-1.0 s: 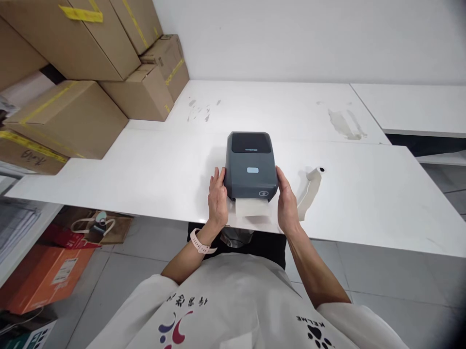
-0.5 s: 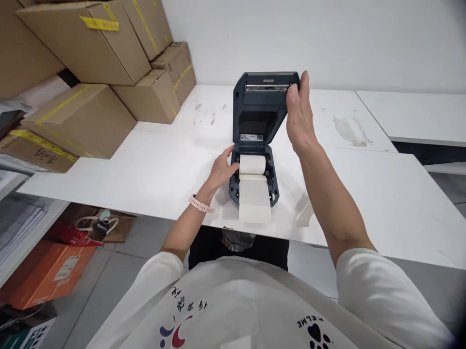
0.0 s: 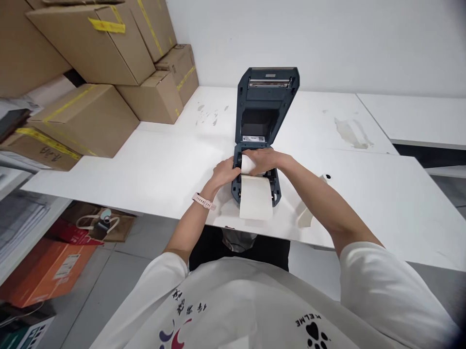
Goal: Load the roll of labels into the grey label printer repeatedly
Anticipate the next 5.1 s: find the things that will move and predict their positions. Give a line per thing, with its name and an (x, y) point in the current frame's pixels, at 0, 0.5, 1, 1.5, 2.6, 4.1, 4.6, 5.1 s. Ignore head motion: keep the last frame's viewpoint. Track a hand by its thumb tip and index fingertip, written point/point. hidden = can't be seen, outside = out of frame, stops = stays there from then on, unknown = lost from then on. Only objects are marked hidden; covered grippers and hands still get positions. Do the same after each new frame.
grey label printer: (259, 143) (258, 143) (258, 143) (258, 143) (258, 143) (257, 170) stops
large white label roll: (251, 165) (316, 141) (303, 153) stops
small white label roll: (325, 179) (325, 179) (325, 179) (321, 162) (251, 171) hidden hidden hidden
left hand: (237, 171)/(240, 163) (237, 171)/(241, 164) (236, 171)/(241, 164) (237, 171)/(242, 162) (244, 167)/(238, 157) (244, 176)/(232, 166) (242, 186)/(232, 176) (258, 206)/(255, 220)
right hand: (252, 176)/(242, 157) (309, 157)/(308, 131) (326, 166)/(323, 148) (309, 171)/(296, 163) (254, 199)/(245, 189) (272, 180)/(282, 164) (270, 183)/(276, 168) (271, 183)/(279, 167)

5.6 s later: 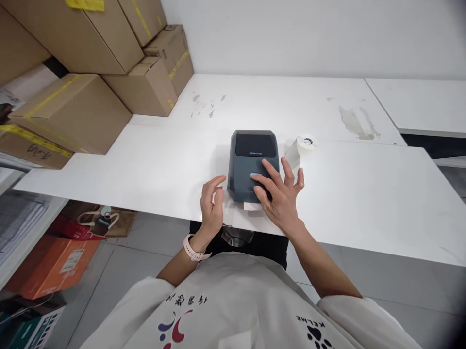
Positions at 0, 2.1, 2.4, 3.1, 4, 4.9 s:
grey label printer: (254, 166) (255, 136) stops
large white label roll: (305, 146) (305, 146) (305, 146) (252, 158) stops
left hand: (220, 190)/(226, 179) (237, 167)/(230, 139) unknown
right hand: (255, 186)/(250, 179) (314, 178)/(313, 168) (315, 161)/(314, 139) (255, 171)/(247, 155) (238, 214)/(238, 185) (264, 179)/(260, 153)

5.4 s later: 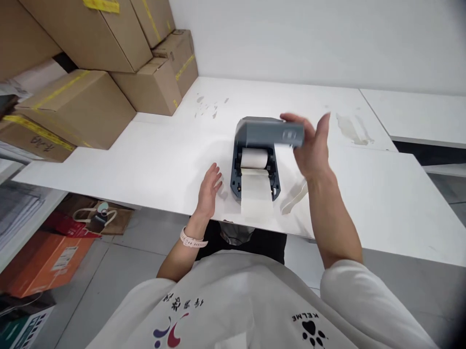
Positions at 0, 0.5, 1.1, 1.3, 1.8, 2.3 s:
grey label printer: (258, 155) (257, 164) stops
right hand: (320, 112)/(276, 113) (271, 173)/(278, 158) (272, 175)/(279, 162) (271, 175)/(277, 162) (260, 182)/(254, 176) (250, 186)/(252, 177)

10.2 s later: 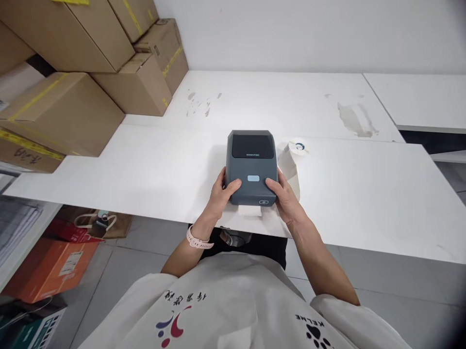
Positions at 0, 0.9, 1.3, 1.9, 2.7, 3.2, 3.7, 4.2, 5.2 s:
grey label printer: (252, 168) (250, 167) (250, 168) (253, 152) (251, 140) (250, 135) stops
large white label roll: (296, 150) (296, 150) (296, 150) (296, 150) (296, 150) (296, 150) (296, 150) (298, 149) (244, 160)
small white label roll: hidden hidden hidden (247, 168) (245, 169) (354, 184) (322, 176) stops
left hand: (241, 176)/(235, 164) (250, 212)/(247, 226) (222, 187)/(220, 170) (222, 149)/(222, 138) unknown

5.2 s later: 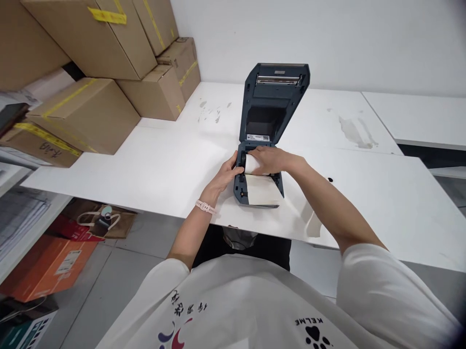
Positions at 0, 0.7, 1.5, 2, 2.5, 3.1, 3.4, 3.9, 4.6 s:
grey label printer: (264, 141) (265, 140) (265, 147) (262, 169) (261, 167) (260, 170) (262, 168) (263, 170) (267, 164)
left hand: (244, 169)/(243, 148) (251, 174)/(240, 156) (246, 193)/(233, 170) (244, 175)/(233, 164) (249, 180)/(234, 165) (261, 216)/(250, 228) (249, 213)/(245, 219) (242, 193)/(235, 174) (234, 178)/(236, 155)
right hand: (254, 174)/(249, 160) (251, 202)/(246, 187) (332, 86)/(281, 102) (277, 182)/(285, 169) unknown

